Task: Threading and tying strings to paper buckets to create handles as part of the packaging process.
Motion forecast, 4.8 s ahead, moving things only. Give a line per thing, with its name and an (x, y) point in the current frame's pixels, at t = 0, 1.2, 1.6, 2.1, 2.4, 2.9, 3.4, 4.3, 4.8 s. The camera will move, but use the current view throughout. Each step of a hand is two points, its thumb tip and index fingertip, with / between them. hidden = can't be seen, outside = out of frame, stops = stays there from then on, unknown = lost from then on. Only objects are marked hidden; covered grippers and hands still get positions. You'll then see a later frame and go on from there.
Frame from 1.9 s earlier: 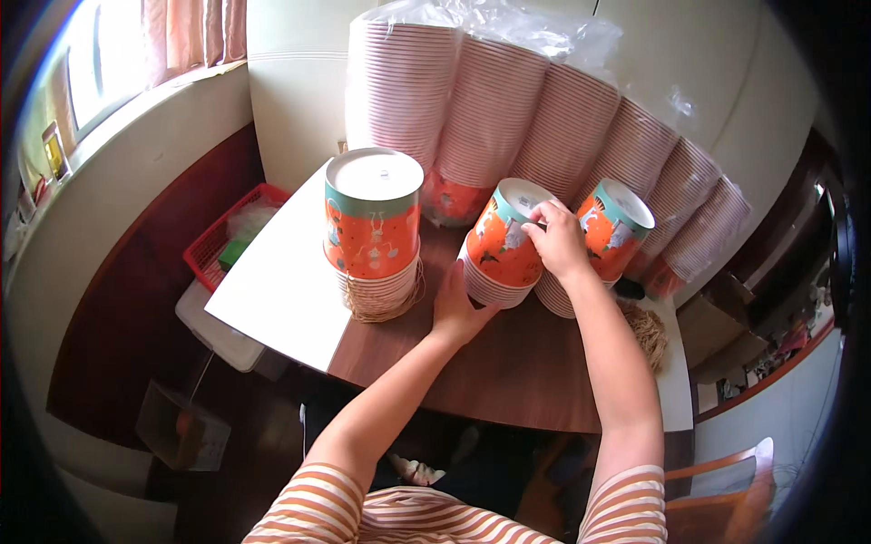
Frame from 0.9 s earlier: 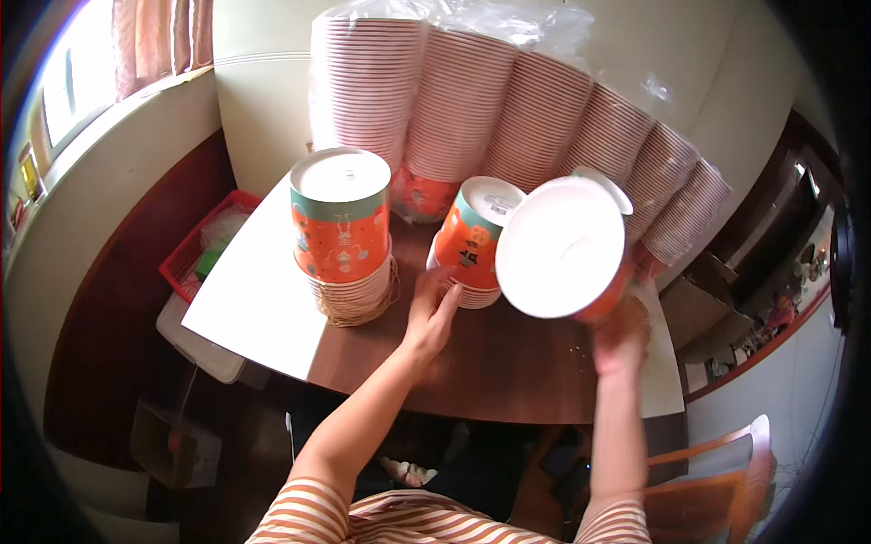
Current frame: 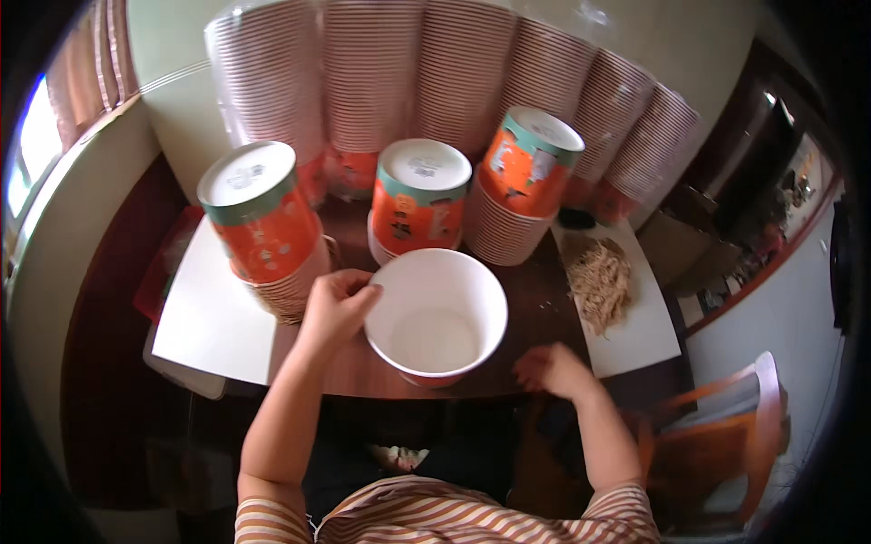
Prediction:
single piece of twine: hidden (625, 247) (659, 223) (609, 216) (535, 313) (526, 300) (524, 291) (444, 221) (468, 243)
small bunch of twine strings: (600, 302) (600, 302) (593, 304) (558, 336) (558, 336) (558, 336) (558, 336) (544, 319) (614, 299)
left hand: (377, 287)/(379, 282) (340, 333)/(340, 324) (338, 340)/(339, 330) (341, 370)/(344, 363) (455, 352)/(458, 334) (524, 307)/(515, 296) (516, 296)/(509, 292) (378, 165)/(391, 158) (402, 197)/(415, 190)
right hand: (521, 364)/(516, 369) (656, 206)/(646, 208) (699, 111)/(685, 109) (642, 139)/(629, 141) (542, 283)/(527, 286) (534, 288)/(524, 289) (568, 274)/(558, 274) (562, 299)/(557, 293) (564, 299)/(566, 289)

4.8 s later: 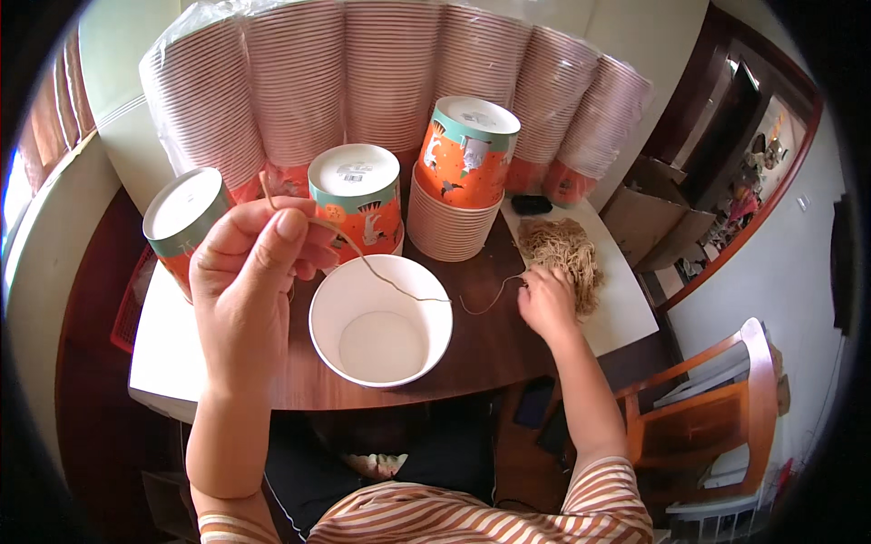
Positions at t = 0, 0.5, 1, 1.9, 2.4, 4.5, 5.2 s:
orange and teal paper bucket: (381, 321) (381, 321) (381, 321) (381, 321) (381, 321) (372, 345) (371, 346)
single piece of twine: (357, 252) (393, 397) (397, 401) (399, 412) (398, 415) (436, 400) (439, 400)
small bunch of twine strings: (574, 283) (558, 291) stops
left hand: (279, 216)/(299, 206) (366, 388)/(382, 379) (413, 436)/(417, 426) (392, 433)/(410, 442) (404, 452)/(407, 449) (333, 296)/(331, 298) (328, 308)/(319, 305)
right hand: (522, 288)/(523, 277) (511, 302)/(518, 286) (408, 452)/(397, 409) (417, 442)/(410, 435) (418, 447)/(414, 444) (424, 312)/(428, 310) (419, 308)/(424, 306)

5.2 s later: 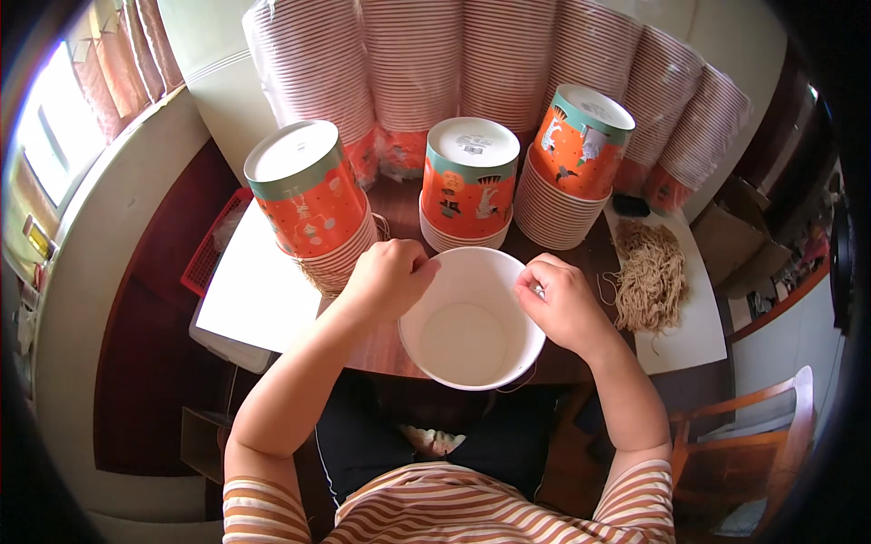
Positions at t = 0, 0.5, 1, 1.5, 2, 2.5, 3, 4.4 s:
orange and teal paper bucket: (471, 318) (469, 316) (469, 316) (472, 311) (477, 307) (477, 314) (477, 315) (466, 278)
single piece of twine: (523, 384) (524, 383) (524, 382) (525, 380) (514, 255) (433, 271) (432, 270) (438, 334)
left hand: (429, 275)/(420, 271) (428, 269)/(412, 272) (428, 275)/(409, 275) (413, 276)/(407, 258) (397, 286)/(403, 279) (416, 267)/(424, 263) (423, 272)/(429, 266) (421, 348)/(424, 352)

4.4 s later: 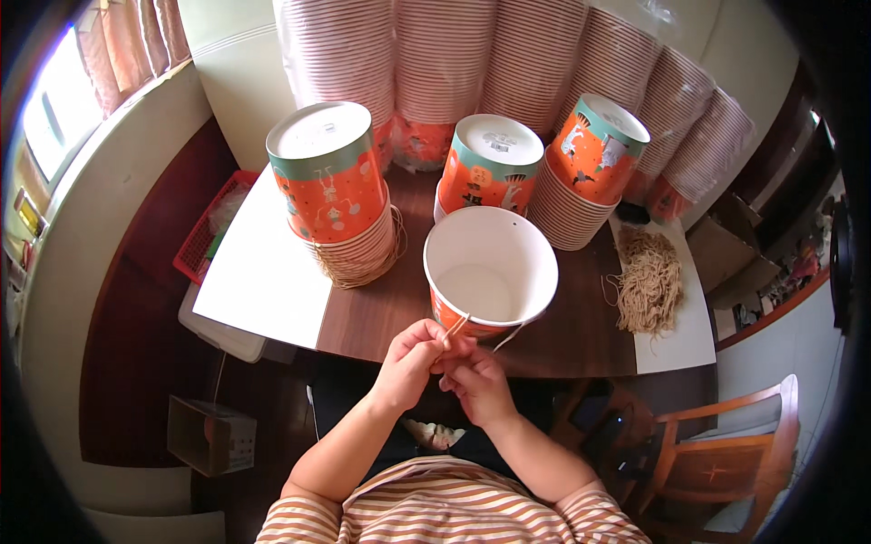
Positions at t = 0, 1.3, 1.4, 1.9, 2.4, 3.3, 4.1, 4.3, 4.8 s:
orange and teal paper bucket: (489, 272) (483, 272) (484, 273) (483, 271) (482, 272) (474, 274) (441, 266) stops
left hand: (442, 340)/(445, 343) (443, 354)/(445, 345) (442, 354)/(448, 343) (442, 349)/(454, 323) (449, 348)/(457, 329) (439, 346)/(442, 349) (441, 345)/(437, 347) (442, 345)/(435, 345) (434, 349)/(440, 336)
right hand: (448, 364)/(443, 349) (466, 350)/(465, 345) (462, 349)/(463, 342) (458, 351)/(458, 346) (463, 351)/(465, 345) (454, 347)/(452, 333) (456, 335)/(444, 332) stops

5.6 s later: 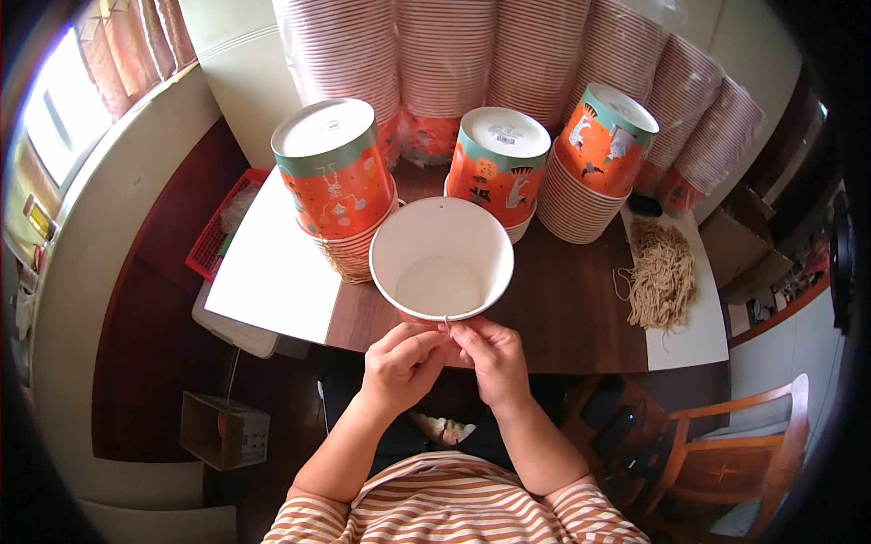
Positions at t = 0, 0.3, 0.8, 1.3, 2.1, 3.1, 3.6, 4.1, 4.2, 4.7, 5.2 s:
left hand: (440, 345)/(442, 336) (438, 345)/(436, 337) (436, 343)/(435, 337) (435, 338)/(434, 332) (435, 338)/(436, 328) (437, 333)/(441, 332) (435, 334)/(440, 338) (439, 364)/(438, 358) (438, 363)/(438, 356) (438, 356)/(440, 351) (442, 346)/(443, 337)
right hand: (458, 327)/(446, 324) (459, 325)/(448, 319) (455, 321)/(447, 324) (456, 325)/(454, 324) (456, 325)/(456, 326) (457, 327)/(461, 324) (456, 323)/(459, 321) (444, 350)/(442, 347) (443, 343)/(442, 344) (454, 311)/(453, 315) (447, 314)/(450, 314)

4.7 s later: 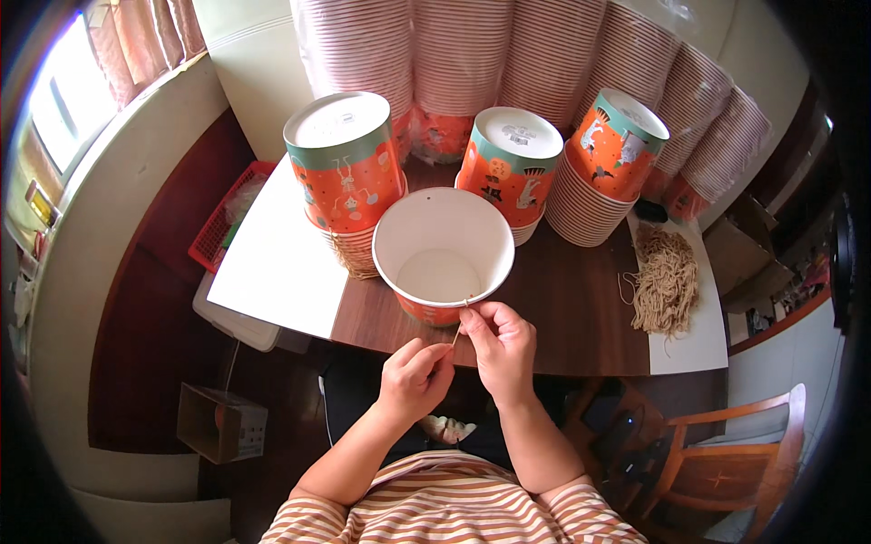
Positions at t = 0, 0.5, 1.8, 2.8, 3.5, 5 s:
orange and teal paper bucket: (442, 256) (440, 248) (440, 245) (442, 244) (467, 250) (499, 262)
single piece of twine: (457, 333) (456, 310) (457, 324) (457, 317) (484, 338) (521, 322)
left hand: (445, 355)/(448, 349) (450, 344)/(451, 335) (450, 349)/(452, 342) (448, 350)/(450, 342) (458, 376)/(460, 368) (492, 385)/(492, 402)
right hand: (464, 310)/(462, 313) (456, 312)/(459, 313) (459, 296)/(453, 297) (456, 298)/(461, 302) (515, 286)/(517, 290) (462, 406)/(462, 346)

